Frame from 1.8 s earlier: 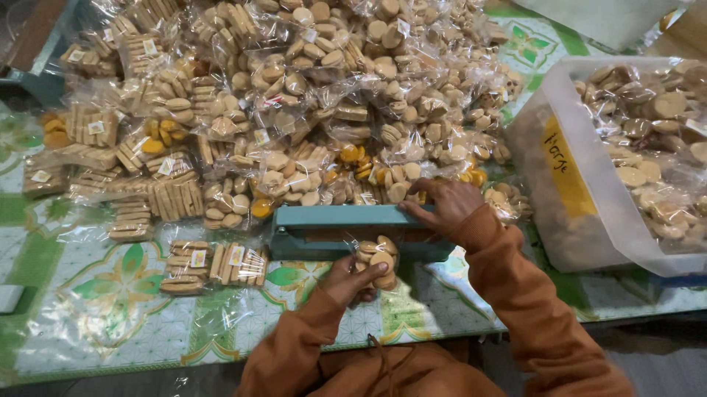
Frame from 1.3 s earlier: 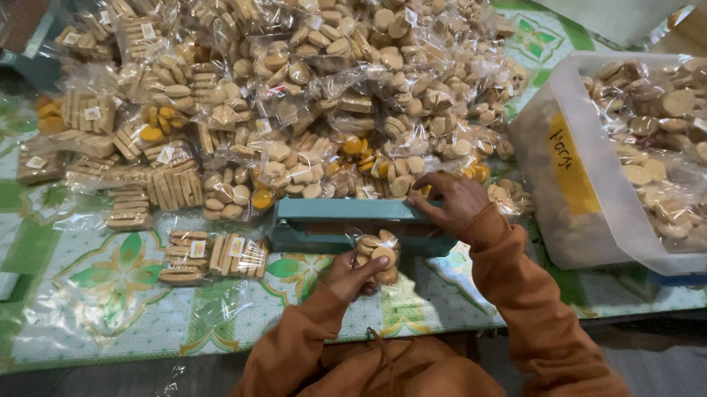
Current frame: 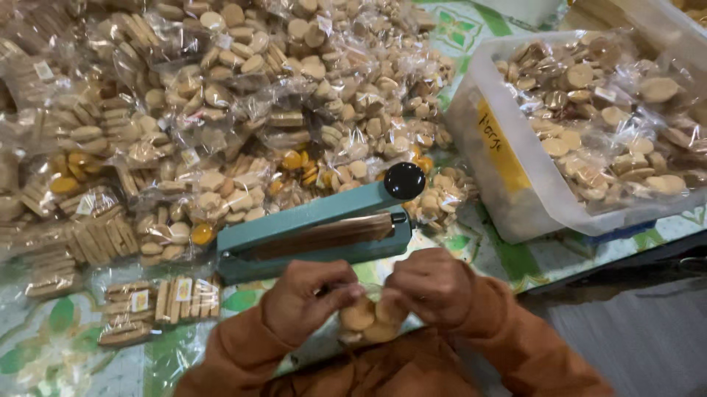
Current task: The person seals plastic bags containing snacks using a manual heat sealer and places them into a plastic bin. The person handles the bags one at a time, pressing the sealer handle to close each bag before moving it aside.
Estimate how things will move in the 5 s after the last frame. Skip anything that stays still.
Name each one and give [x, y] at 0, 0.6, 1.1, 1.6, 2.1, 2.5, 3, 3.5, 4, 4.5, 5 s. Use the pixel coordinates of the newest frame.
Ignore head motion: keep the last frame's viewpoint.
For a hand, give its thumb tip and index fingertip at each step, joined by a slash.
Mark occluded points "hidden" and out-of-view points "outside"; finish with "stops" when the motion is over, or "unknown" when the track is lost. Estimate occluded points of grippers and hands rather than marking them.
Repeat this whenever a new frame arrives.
clear bag of round biscuits: hidden [587, 117] [399, 340] [345, 270] [341, 263] [341, 263] [342, 264] [343, 264] [362, 283] [269, 118] hidden
left hand: [356, 291]/[353, 281] [292, 260]/[282, 220] [391, 381]/[416, 333] [357, 286]/[351, 269] [352, 277]/[348, 262] [350, 273]/[347, 262] [350, 273]/[347, 262] [351, 273]/[348, 263] [384, 308]/[378, 273] [240, 193]/[237, 165] [310, 260]/[305, 225]
right hand: [401, 292]/[400, 287] [590, 118]/[600, 123] [411, 310]/[426, 290] [346, 247]/[332, 231] [367, 202]/[361, 191] [359, 208]/[360, 194] [360, 208]/[360, 194] [356, 202]/[356, 188] [370, 264]/[373, 249] [499, 172]/[496, 171] [597, 46]/[596, 34]

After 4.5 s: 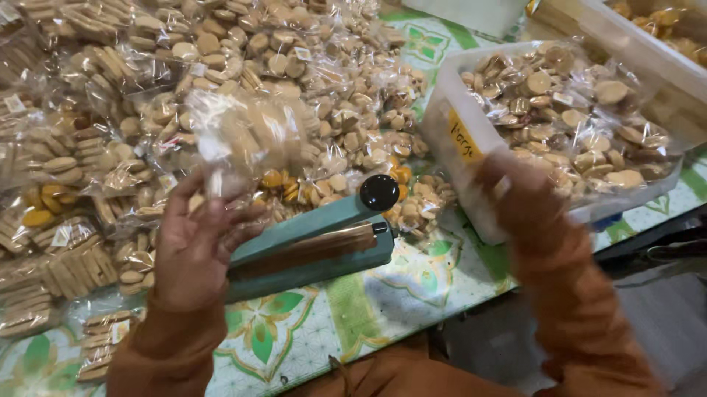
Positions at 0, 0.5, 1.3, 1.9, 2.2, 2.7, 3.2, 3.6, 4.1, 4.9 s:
clear bag of round biscuits: hidden [530, 66] [341, 277] [332, 273] [332, 274] [332, 274] [333, 266] [344, 288] [238, 40] hidden
left hand: [222, 208]/[218, 180] [295, 270]/[290, 236] [349, 292]/[350, 277] [335, 279]/[338, 273] [334, 276]/[339, 270] [334, 276]/[337, 270] [342, 288]/[341, 272] [358, 311]/[352, 275] [221, 172]/[219, 144] [352, 280]/[344, 242]
right hand: [477, 176]/[475, 175] [566, 52]/[564, 40] [347, 220]/[340, 211] [340, 222]/[357, 213] [341, 223]/[360, 209] [340, 220]/[359, 207] [334, 210]/[341, 191] [351, 268]/[352, 261] [530, 149]/[523, 164] [547, 91]/[566, 98]

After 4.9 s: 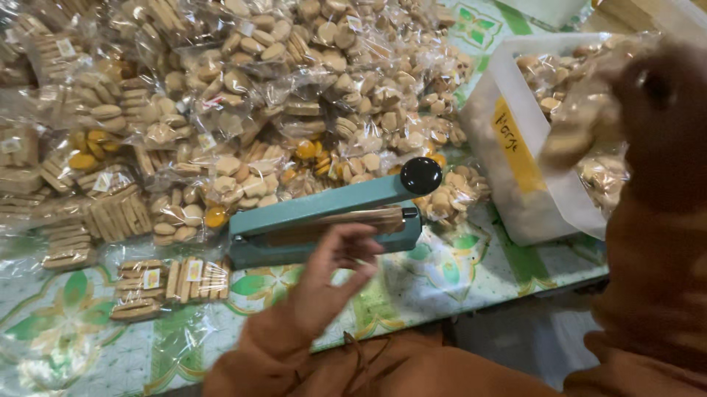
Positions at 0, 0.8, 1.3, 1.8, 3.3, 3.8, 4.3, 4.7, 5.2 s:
clear bag of round biscuits: [583, 119] [358, 277] [365, 275] [351, 260] [354, 263] [366, 281] [307, 43] hidden hidden
left hand: [376, 269]/[371, 230] [363, 290]/[351, 258] [370, 289]/[375, 269] [352, 264]/[359, 253] [360, 272]/[359, 260] [382, 304]/[384, 263] [257, 161]/[268, 149] [305, 251]/[308, 219] [399, 308]/[388, 235]
right hand: [603, 93]/[623, 103] [376, 282]/[378, 270] [357, 227]/[345, 218] [387, 193]/[387, 186] [382, 199]/[386, 190] [372, 264]/[385, 258] [555, 147]/[557, 160] [552, 67]/[554, 68] [533, 173]/[525, 165]

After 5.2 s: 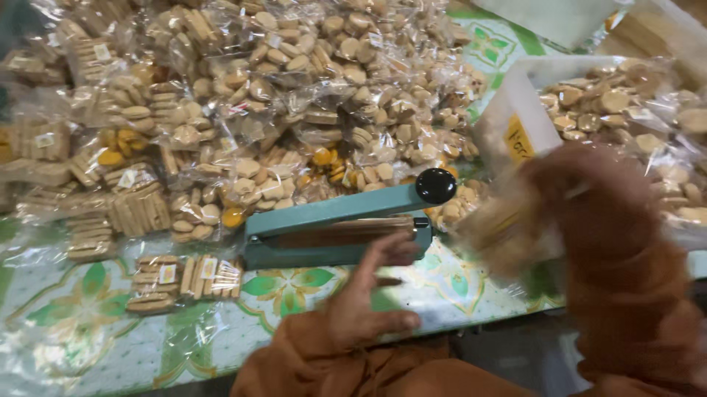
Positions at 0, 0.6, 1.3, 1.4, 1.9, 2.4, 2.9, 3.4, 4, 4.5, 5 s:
clear bag of round biscuits: [503, 229] [372, 290] [361, 267] [359, 268] [360, 267] [358, 267] [361, 267] [395, 325] hidden hidden hidden
clear bag of round biscuits: hidden hidden hidden hidden hidden hidden hidden hidden hidden [525, 207] [370, 287]
left hand: [412, 316]/[403, 244] [381, 313]/[382, 289] [367, 272]/[375, 267] [364, 272]/[370, 264] [365, 272]/[369, 265] [364, 271]/[367, 266] [368, 284]/[367, 263] [388, 309]/[385, 290] [317, 270]/[319, 240] [385, 295]/[380, 253] [358, 281]/[355, 279]
right hand: [550, 190]/[542, 182] [381, 264]/[363, 252] [395, 201]/[389, 186] [379, 220]/[380, 208] [381, 214]/[392, 205] [382, 214]/[394, 205] [387, 218]/[382, 199] [412, 306]/[421, 300] [658, 113]/[662, 119] [561, 173]/[584, 181] [383, 287]/[386, 277]

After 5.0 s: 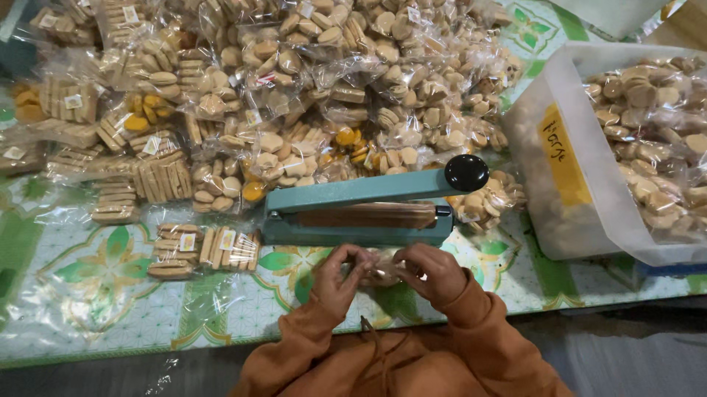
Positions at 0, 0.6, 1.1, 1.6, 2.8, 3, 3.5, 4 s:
clear bag of round biscuits: [381, 268] [385, 256] [377, 246] [372, 246] [374, 243] [381, 239] [398, 302] hidden
left hand: [369, 261]/[366, 258] [356, 244]/[338, 236] [378, 254]/[378, 253] [374, 249]/[375, 250] [380, 258]/[376, 253] [385, 270]/[379, 245] [385, 264]/[382, 267] [330, 219]/[320, 174]
right hand: [394, 268]/[398, 258] [401, 210]/[403, 198] [479, 129]/[488, 115] [415, 182]/[419, 176] [426, 154]/[429, 139] [429, 215]/[424, 196] [422, 274]/[428, 275] [646, 131]/[668, 100]

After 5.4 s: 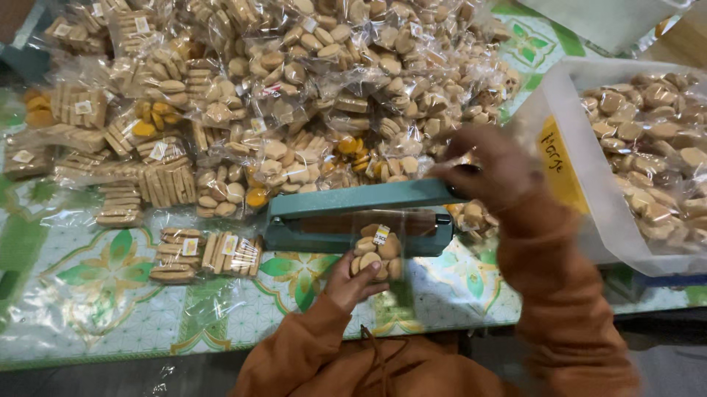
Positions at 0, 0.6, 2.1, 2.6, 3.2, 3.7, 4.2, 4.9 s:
clear bag of round biscuits: [377, 251] [376, 255] [401, 281] [361, 20] hidden hidden hidden hidden
clear bag of round biscuits: hidden hidden hidden hidden hidden [652, 150] [408, 312] [394, 264]
left hand: [375, 265]/[374, 249] [376, 259]/[378, 252] [400, 284]/[397, 250] [293, 145]/[307, 131] [316, 235]/[312, 201] [350, 254]/[346, 223] [411, 328]/[424, 299] [398, 269]/[408, 269]
right hand: [444, 166]/[441, 143] [401, 200]/[417, 191] [409, 257]/[425, 262] [620, 180]/[613, 185] outside [653, 126]/[685, 117] [376, 280]/[381, 250] [393, 187]/[394, 176]

